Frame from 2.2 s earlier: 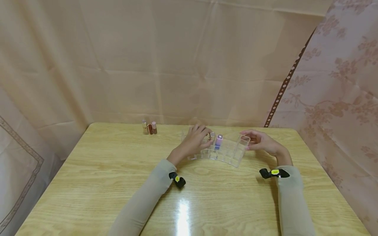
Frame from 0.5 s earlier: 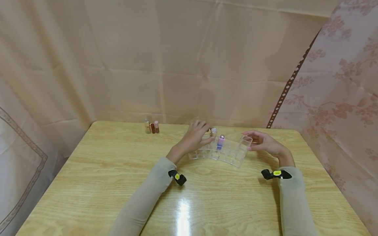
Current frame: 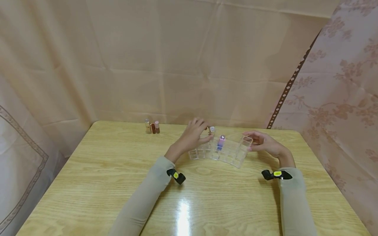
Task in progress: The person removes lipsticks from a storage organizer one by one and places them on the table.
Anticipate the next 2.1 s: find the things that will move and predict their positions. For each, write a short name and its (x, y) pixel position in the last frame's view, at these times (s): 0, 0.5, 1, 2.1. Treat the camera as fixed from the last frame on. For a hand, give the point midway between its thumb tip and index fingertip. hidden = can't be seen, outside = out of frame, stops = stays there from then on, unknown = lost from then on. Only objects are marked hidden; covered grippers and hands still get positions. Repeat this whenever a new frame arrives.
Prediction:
gold lipstick with silver top: (212, 131) (208, 127) (200, 121) (174, 105)
left hand: (213, 133) (209, 129) (202, 122) (176, 105)

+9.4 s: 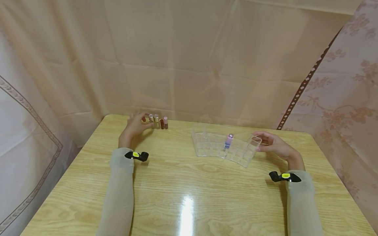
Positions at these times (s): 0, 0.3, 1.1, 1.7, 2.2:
left hand: (153, 120) (154, 119) (154, 118) (153, 115) (156, 109)

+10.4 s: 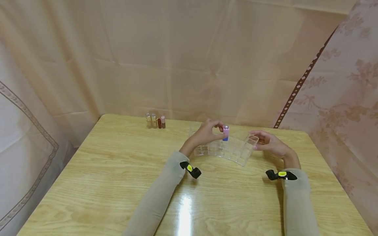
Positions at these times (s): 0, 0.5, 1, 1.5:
pink and blue lipstick: (226, 133) (216, 125) (203, 118) (189, 106)
left hand: (226, 133) (217, 126) (204, 119) (190, 107)

